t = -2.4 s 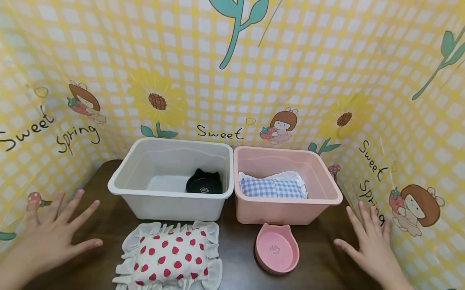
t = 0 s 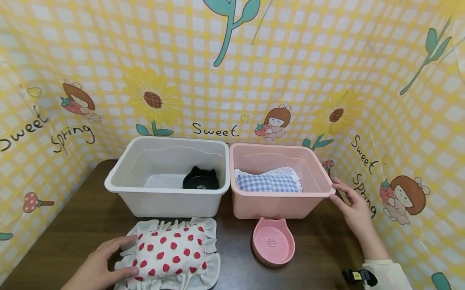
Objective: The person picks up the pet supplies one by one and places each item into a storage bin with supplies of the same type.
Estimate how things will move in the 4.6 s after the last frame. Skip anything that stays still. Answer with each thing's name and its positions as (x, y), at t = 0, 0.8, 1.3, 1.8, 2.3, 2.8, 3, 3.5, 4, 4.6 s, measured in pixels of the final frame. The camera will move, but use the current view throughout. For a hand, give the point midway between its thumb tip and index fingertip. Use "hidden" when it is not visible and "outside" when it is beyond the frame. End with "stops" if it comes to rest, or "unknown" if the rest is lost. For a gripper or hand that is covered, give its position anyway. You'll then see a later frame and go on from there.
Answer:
white strawberry-print ruffled pillow: (171, 253) (171, 252) (173, 253) (171, 253) (173, 253) (179, 253) (181, 250) (189, 241) (200, 221) (219, 190)
left hand: (133, 252) (137, 256) (136, 257) (133, 256) (132, 256) (135, 252) (138, 249) (142, 238) (154, 213) (176, 182)

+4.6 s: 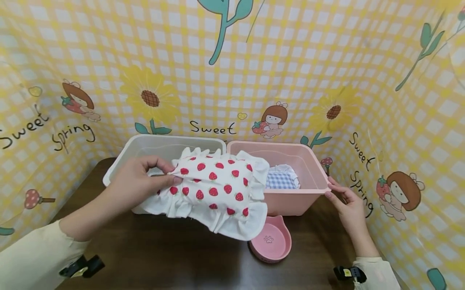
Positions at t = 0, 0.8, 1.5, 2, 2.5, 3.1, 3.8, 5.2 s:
white strawberry-print ruffled pillow: (214, 186) (235, 161) (265, 153) (275, 159) (273, 166) (274, 174) (268, 178) (265, 176)
left hand: (171, 178) (199, 152) (235, 139) (249, 143) (250, 153) (254, 162) (255, 162) (248, 207)

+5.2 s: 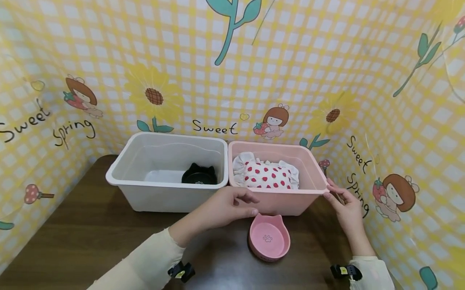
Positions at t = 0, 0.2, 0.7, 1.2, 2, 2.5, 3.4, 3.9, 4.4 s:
pink cat-ear pet bowl: (270, 238) (270, 238) (270, 238) (269, 238) (269, 238) (267, 242) (254, 243) (229, 239) (202, 208)
left hand: (251, 205) (247, 214) (243, 223) (247, 224) (251, 219) (249, 219) (239, 216) (219, 208) (191, 180)

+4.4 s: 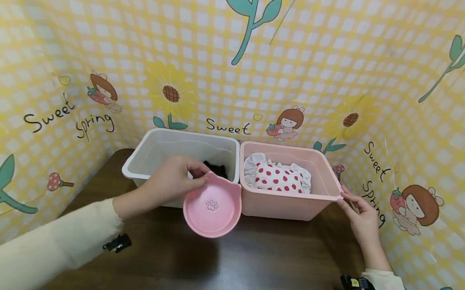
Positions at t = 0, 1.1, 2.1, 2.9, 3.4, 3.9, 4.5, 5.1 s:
pink cat-ear pet bowl: (212, 206) (184, 144) (174, 154) (173, 164) (173, 165) (172, 167) stops
left hand: (203, 178) (176, 123) (169, 136) (168, 149) (169, 150) (168, 151) (169, 148) (167, 142)

